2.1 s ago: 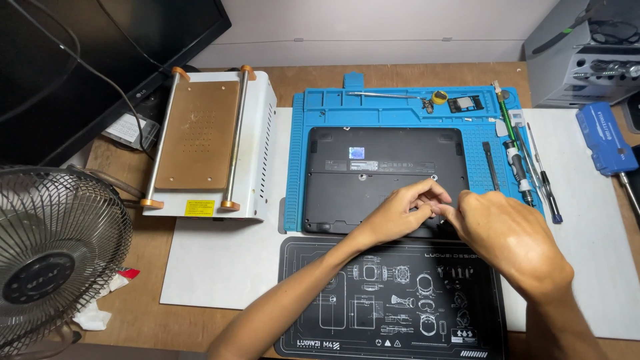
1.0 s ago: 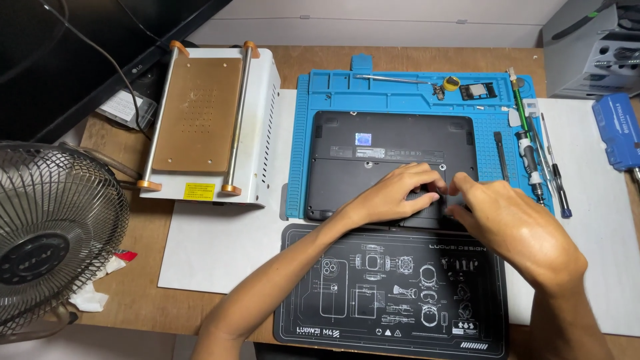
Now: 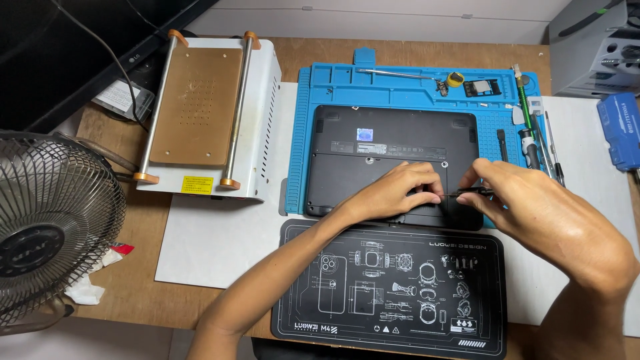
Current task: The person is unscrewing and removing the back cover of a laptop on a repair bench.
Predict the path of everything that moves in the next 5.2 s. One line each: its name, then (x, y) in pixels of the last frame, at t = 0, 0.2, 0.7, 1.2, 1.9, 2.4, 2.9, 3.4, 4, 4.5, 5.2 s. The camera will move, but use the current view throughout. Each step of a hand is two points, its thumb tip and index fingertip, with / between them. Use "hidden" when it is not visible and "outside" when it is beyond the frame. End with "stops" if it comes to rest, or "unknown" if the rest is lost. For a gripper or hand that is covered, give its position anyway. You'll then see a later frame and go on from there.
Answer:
black precision screwdriver: (478, 192) (513, 180) (552, 151) (541, 116) (514, 89) (507, 87) (508, 85) (506, 88) (502, 86) (508, 91) (506, 90)
left hand: (441, 199)/(439, 201) (411, 150)/(412, 154) (337, 88)/(339, 91) (327, 87)/(332, 80) (324, 87)/(332, 79) (325, 88)/(334, 80) stops
right hand: (467, 204)/(473, 192) (494, 188)/(504, 179) (538, 151)/(551, 145) (518, 122)/(533, 109) (488, 94)/(497, 95) (484, 95)/(495, 97) (486, 96)/(499, 88) (481, 94)/(511, 81) (490, 98)/(503, 80) (496, 86)/(514, 81) (483, 87)/(506, 86)

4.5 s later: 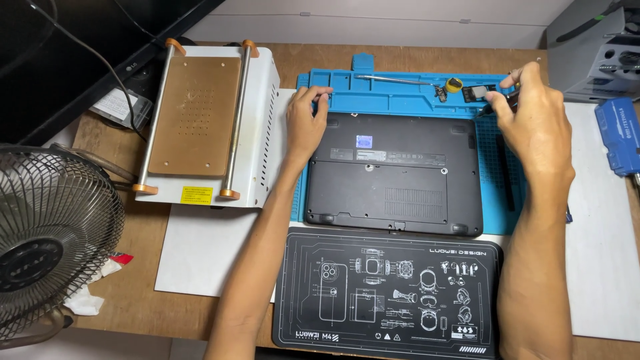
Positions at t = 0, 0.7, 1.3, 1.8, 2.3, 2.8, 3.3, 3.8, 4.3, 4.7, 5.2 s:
right hand: (493, 95)/(511, 90) (480, 96)/(503, 95) (487, 103)/(499, 91) (494, 101)/(505, 93) (483, 95)/(500, 97) (497, 112)/(502, 92) (494, 98)/(506, 93) (499, 97)/(509, 94) (499, 108)/(509, 94) (485, 97)/(508, 96) (499, 103)/(510, 96)

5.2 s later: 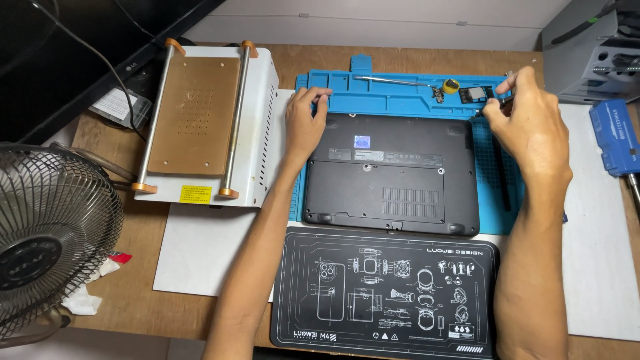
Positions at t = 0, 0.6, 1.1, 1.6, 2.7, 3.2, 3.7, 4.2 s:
black precision screwdriver: (503, 103) (504, 101) (501, 103) (501, 104) (499, 100) (447, 102) (481, 105) (482, 123)
left hand: (324, 97)/(332, 93) (323, 97)/(332, 93) (323, 97)/(332, 93) (323, 98)/(332, 92) (327, 96)/(337, 92) (353, 113)/(358, 105) (348, 112)/(352, 105) (348, 112)/(353, 105)
right hand: (495, 103)/(506, 97) (495, 98)/(505, 98) (495, 108)/(502, 96) (495, 106)/(502, 93) (489, 106)/(492, 92) (429, 106)/(436, 97) (482, 110)/(476, 99) (485, 131)/(485, 124)

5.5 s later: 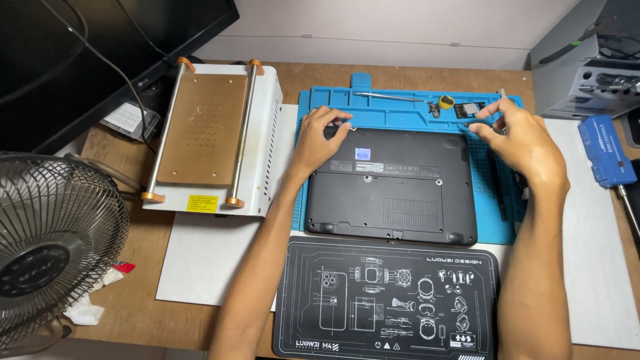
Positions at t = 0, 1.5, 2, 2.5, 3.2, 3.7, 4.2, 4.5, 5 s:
black precision screwdriver: (492, 127) (491, 108) (495, 109) (495, 111) (495, 115) stops
right hand: (476, 127)/(480, 121) (474, 116)/(484, 110) (475, 115)/(488, 111) (473, 119)/(487, 115) (479, 116)/(495, 111) (478, 117)/(490, 113) (480, 123)/(483, 111) (482, 115)/(485, 105) (484, 120)/(485, 105)

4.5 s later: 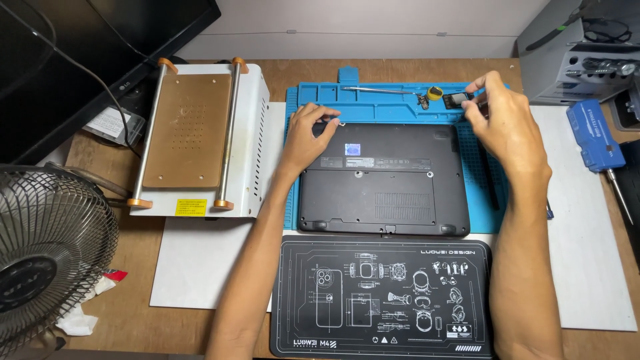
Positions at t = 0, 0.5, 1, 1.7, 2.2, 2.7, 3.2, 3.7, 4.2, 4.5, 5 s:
black precision screwdriver: (480, 105) (479, 109) (478, 103) (380, 123) (398, 111) (433, 98) (437, 111) (431, 112) (419, 100) (421, 106) (418, 105)
left hand: (337, 121)/(342, 115) (337, 121)/(342, 116) (337, 121)/(341, 116) (347, 131)/(349, 120) (329, 111)/(334, 108) (311, 106)/(311, 96) (309, 110)/(317, 108) stops
right hand: (470, 105)/(472, 95) (472, 110)/(472, 95) (470, 107)/(468, 87) (374, 130)/(370, 110) (390, 119)/(388, 99) (426, 102)/(427, 87) (433, 110)/(430, 116) (414, 120)/(420, 109) (403, 95)/(425, 104) (406, 106)/(421, 109) (405, 105)/(421, 104)

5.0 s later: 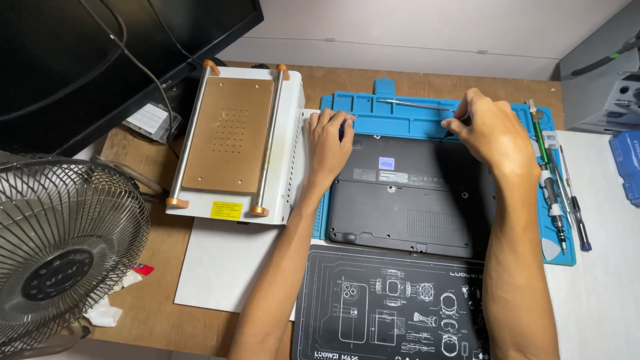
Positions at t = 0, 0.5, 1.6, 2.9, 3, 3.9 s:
right hand: (447, 123)/(464, 123) (445, 119)/(460, 127) (455, 124)/(468, 127) (446, 124)/(467, 120) (458, 117)/(468, 119) (461, 118)/(466, 124)

